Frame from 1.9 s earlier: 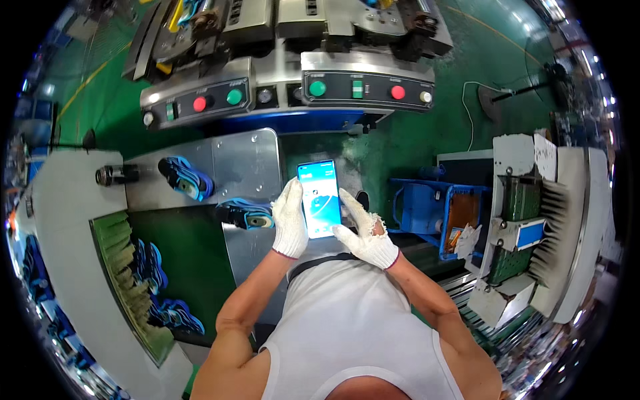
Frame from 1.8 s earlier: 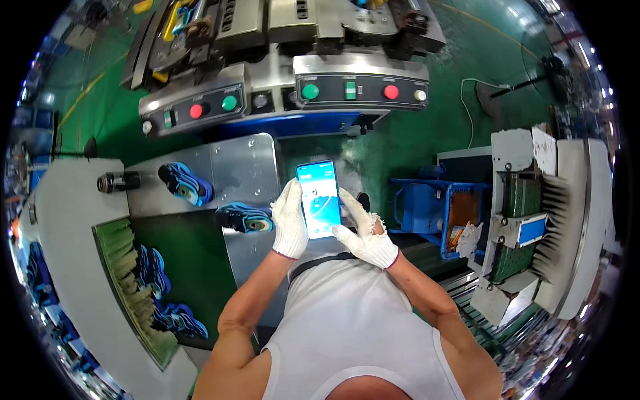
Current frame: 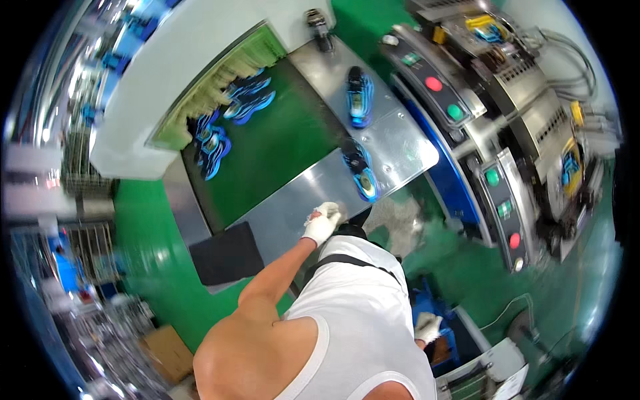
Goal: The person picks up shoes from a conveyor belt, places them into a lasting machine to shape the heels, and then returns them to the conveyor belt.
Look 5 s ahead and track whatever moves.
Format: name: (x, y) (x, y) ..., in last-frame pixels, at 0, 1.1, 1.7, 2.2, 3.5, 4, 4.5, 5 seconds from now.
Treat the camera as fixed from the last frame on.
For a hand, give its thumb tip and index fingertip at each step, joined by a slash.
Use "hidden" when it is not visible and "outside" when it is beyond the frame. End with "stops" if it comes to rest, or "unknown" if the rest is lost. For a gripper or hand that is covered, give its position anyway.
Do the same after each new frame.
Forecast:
black and blue sneaker: hidden (571, 176) (571, 176) (569, 165) (398, 149) stops
black and blue sneaker: (213, 156) (283, 120) (550, 265) (551, 275) (587, 169) stops
black and blue sneaker: (250, 106) (250, 106) (250, 106) (250, 106) (250, 106) (269, 123) (411, 124) (545, 167)
left hand: (336, 218)/(332, 211) (290, 147)/(287, 137) (572, 186)/(572, 163) (569, 160)/(561, 147) (319, 138)/(313, 123) (270, 128)/(263, 122) (388, 122)/(401, 99) (489, 44)/(482, 27)
right hand: (436, 321)/(432, 323) (347, 184)/(371, 152) (516, 280)/(519, 274) (516, 293)/(522, 290) (483, 190)/(503, 166) (448, 217)/(467, 204) (447, 130)/(420, 120) (545, 174)/(541, 167)

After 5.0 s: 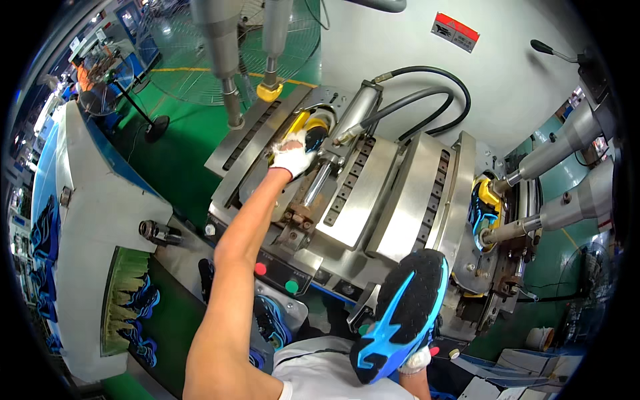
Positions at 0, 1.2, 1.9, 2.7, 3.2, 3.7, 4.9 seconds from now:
black and blue sneaker: (256, 358) (256, 358) (256, 358) (256, 358) (256, 358) (256, 358) (291, 361)
black and blue sneaker: (312, 138) (229, 363) (233, 365) (235, 369) (232, 363) (230, 357) (254, 351)
black and blue sneaker: (402, 315) (327, 143) (343, 146) (321, 149) (331, 139) (305, 139) (305, 139)
left hand: (314, 152)/(301, 133) (236, 370)/(223, 371) (239, 370)/(232, 372) (242, 369)/(233, 375) (243, 369)/(231, 373) (242, 361)/(228, 366) (256, 373)/(240, 351)
right hand: (397, 333)/(404, 302) (316, 127)/(324, 129) (336, 107)/(340, 106) (311, 121)/(325, 121) (333, 137)/(335, 127) (289, 289)/(284, 260) (291, 375)/(299, 373)

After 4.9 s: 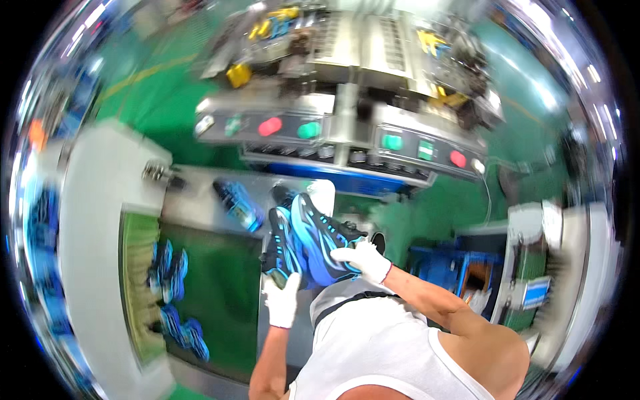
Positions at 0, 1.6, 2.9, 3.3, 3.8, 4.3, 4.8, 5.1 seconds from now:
black and blue sneaker: (325, 240) hidden (538, 310) (538, 310) (538, 310) hidden hidden hidden
black and blue sneaker: (420, 50) (420, 50) (420, 50) (408, 68) (418, 66) (279, 281) (275, 245) (274, 244)
black and blue sneaker: (283, 248) hidden (548, 260) (548, 260) (548, 260) hidden hidden hidden
black and blue sneaker: (195, 340) (195, 340) (392, 167) (436, 228) (451, 122) (407, 74) (412, 71) (423, 65)
left hand: (297, 276)/(269, 264) (184, 316)/(185, 317) (400, 123)/(396, 85) (411, 75)/(392, 64) (408, 78)/(395, 68) (276, 298)/(243, 303) (292, 245)/(268, 253) (288, 256)/(266, 256)
right hand: (334, 253)/(340, 255) (387, 237)/(386, 223) (418, 182)/(415, 163) (446, 249)/(460, 234) (463, 133)/(462, 129) (405, 69)/(404, 71) (404, 70)/(411, 68) (393, 77)/(409, 63)

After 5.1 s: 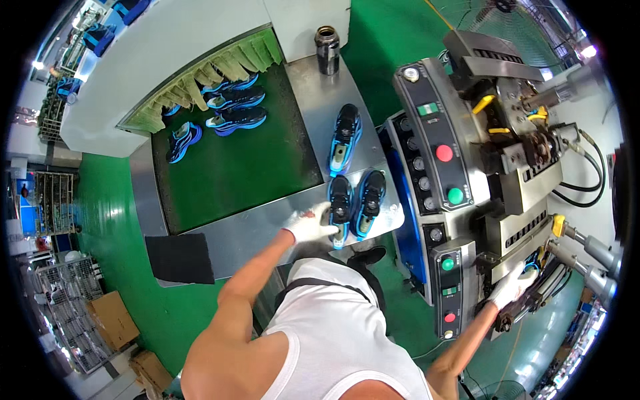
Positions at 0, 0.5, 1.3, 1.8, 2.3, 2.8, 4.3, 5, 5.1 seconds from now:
black and blue sneaker: (537, 116) (537, 116) (537, 116) (537, 116) (537, 116) (528, 127) (291, 203) (275, 217) (268, 216)
black and blue sneaker: (236, 121) (248, 97) (358, 221) (510, 272) (512, 255) (489, 255) (516, 133) (511, 116) (511, 116)
left hand: (333, 224)/(322, 200) (240, 123)/(240, 110) (340, 218)/(354, 200) (432, 211)/(438, 188) (421, 181)/(426, 165) (498, 127)/(509, 114) (288, 222)/(267, 206) (287, 227)/(279, 235) (278, 226)/(270, 234)
right hand: (522, 261)/(536, 269) (427, 270)/(457, 264) (406, 259)/(383, 241) (498, 305)/(495, 256) (499, 290)/(496, 253) (474, 289)/(477, 262) (505, 116)/(505, 118) (372, 221)/(387, 189) (334, 228)/(348, 198)

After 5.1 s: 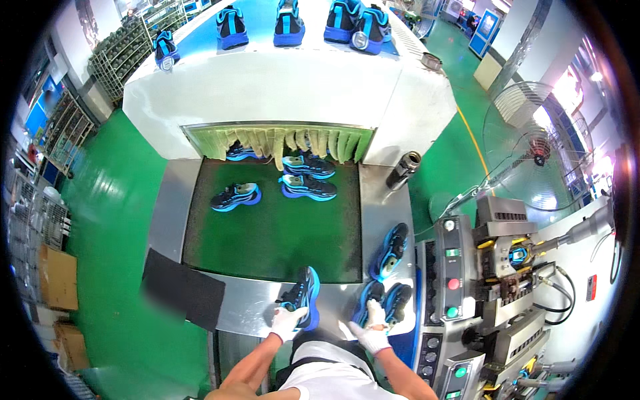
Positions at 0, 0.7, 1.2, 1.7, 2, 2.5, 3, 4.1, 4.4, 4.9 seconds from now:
black and blue sneaker: (367, 305) (382, 347) outside hidden hidden hidden hidden hidden hidden hidden
black and blue sneaker: (302, 298) (366, 309) outside hidden hidden hidden hidden hidden hidden hidden
black and blue sneaker: (524, 372) (524, 372) (524, 372) (524, 372) (524, 372) (524, 372) hidden (504, 370) (500, 369) (455, 360)
black and blue sneaker: (236, 196) (236, 196) (236, 196) (236, 196) (236, 196) (236, 203) (238, 215) outside outside (503, 369)
left hand: (305, 309)/(286, 312) (338, 315)/(326, 305) outside unknown
right hand: (356, 323)/(375, 301) (377, 356)/(384, 354) outside unknown

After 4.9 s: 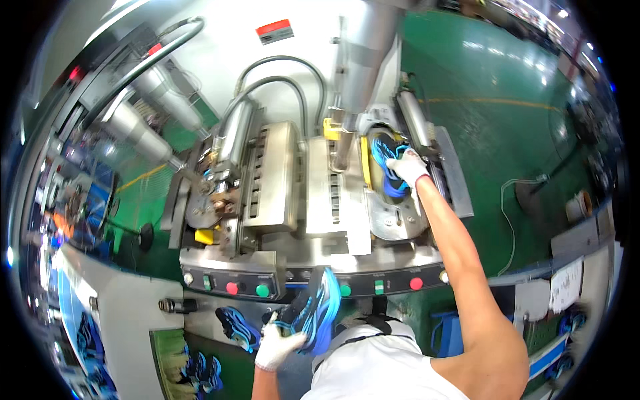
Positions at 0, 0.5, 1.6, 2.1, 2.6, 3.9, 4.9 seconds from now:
black and blue sneaker: (313, 312) (278, 357) (283, 345) stops
black and blue sneaker: (215, 171) (215, 171) (215, 171) (215, 171) (215, 171) (232, 180) (217, 350)
black and blue sneaker: (213, 373) (213, 373) (226, 372) (246, 366) (302, 285) (338, 265) (254, 175)
left hand: (303, 338)/(288, 317) (291, 357)/(275, 366) (231, 366)/(224, 365) (242, 374)/(230, 367) (250, 312)/(234, 292) (235, 199)/(228, 182) (238, 369)/(219, 364)
right hand: (388, 162)/(397, 160) (388, 156)/(400, 148) (374, 332)/(384, 308) (315, 335)/(323, 318) (312, 296)/(301, 287) (364, 279)/(350, 273) (238, 176)/(238, 176)

